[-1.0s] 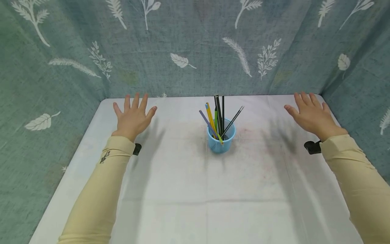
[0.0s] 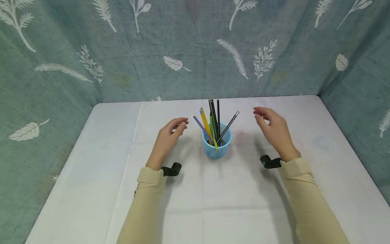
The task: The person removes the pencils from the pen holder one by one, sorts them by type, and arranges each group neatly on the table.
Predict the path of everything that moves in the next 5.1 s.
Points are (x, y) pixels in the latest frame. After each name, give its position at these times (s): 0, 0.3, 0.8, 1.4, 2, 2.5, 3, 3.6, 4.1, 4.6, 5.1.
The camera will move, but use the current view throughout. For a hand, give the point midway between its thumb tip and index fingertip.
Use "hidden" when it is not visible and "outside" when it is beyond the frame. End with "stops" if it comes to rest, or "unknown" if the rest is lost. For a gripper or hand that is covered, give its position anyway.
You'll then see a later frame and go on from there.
black and silver striped pencil: (225, 130) (225, 130) (225, 130) (226, 130) (238, 123) (249, 120) (255, 121) (242, 128) (243, 135) (243, 138) (240, 142)
left hand: (179, 122) (189, 125) (197, 133) (207, 136) (209, 139) stops
right hand: (247, 112) (239, 115) (228, 121) (217, 127) (232, 118) (246, 112) (251, 111) (235, 121) (234, 126) (233, 129) (232, 134)

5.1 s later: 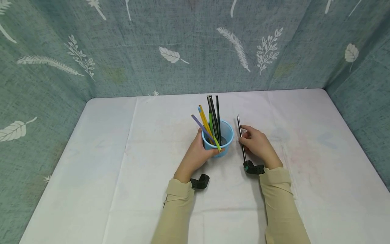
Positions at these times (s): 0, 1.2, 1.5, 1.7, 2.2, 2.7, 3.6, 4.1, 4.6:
left hand: (209, 137) (209, 137) (209, 137) (209, 137) (209, 137) (209, 136) (208, 135) (202, 135) (194, 129)
right hand: (233, 131) (234, 125) (231, 122) (227, 122) (219, 127) (213, 131) stops

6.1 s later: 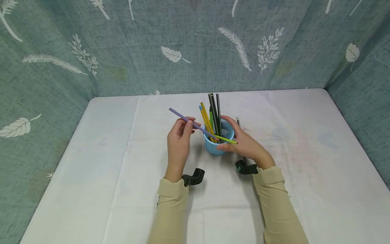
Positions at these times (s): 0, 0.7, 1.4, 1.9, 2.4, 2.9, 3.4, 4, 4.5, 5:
purple pencil: (194, 125) (175, 123) (185, 124) (186, 126) (187, 132) (190, 134) (192, 137) (191, 141) stops
left hand: (186, 121) (168, 114) (176, 115) (180, 120) (181, 126) (183, 129) (184, 131) (185, 135) stops

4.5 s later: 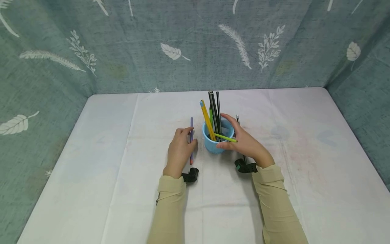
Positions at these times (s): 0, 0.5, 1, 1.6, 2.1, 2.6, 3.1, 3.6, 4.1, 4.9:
black pencil: (219, 115) (219, 115) (219, 115) (219, 115) (219, 115) (219, 115) (219, 115) (219, 115) (217, 118) (216, 124)
left hand: (187, 134) (188, 132) (192, 129) (202, 133) (206, 132) (207, 131) (208, 131) (207, 132) (209, 132) (210, 134)

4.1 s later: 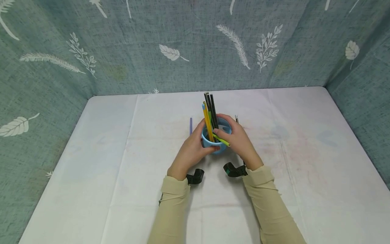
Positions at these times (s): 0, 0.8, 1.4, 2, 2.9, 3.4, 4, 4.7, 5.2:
black pencil: (215, 118) (214, 124) (227, 115) (250, 106) (257, 111) (257, 116) (252, 125) (250, 131) (248, 134)
right hand: (208, 121) (206, 127) (217, 117) (237, 108) (247, 112) (246, 115) (242, 122) (241, 127) (241, 131)

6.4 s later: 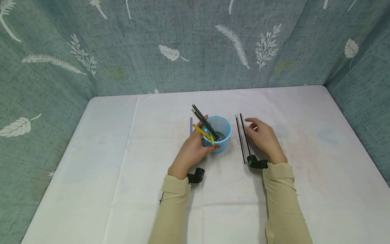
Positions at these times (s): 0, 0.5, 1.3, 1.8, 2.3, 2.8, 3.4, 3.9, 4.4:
yellow pencil: (205, 134) (205, 134) (205, 134) (205, 134) (205, 134) (205, 134) (204, 133) (203, 130) (193, 124)
left hand: (206, 131) (205, 131) (206, 130) (205, 130) (203, 132) (201, 138) (194, 133) (196, 132) (187, 123)
right hand: (239, 124) (227, 121) (212, 123) (207, 128) stops

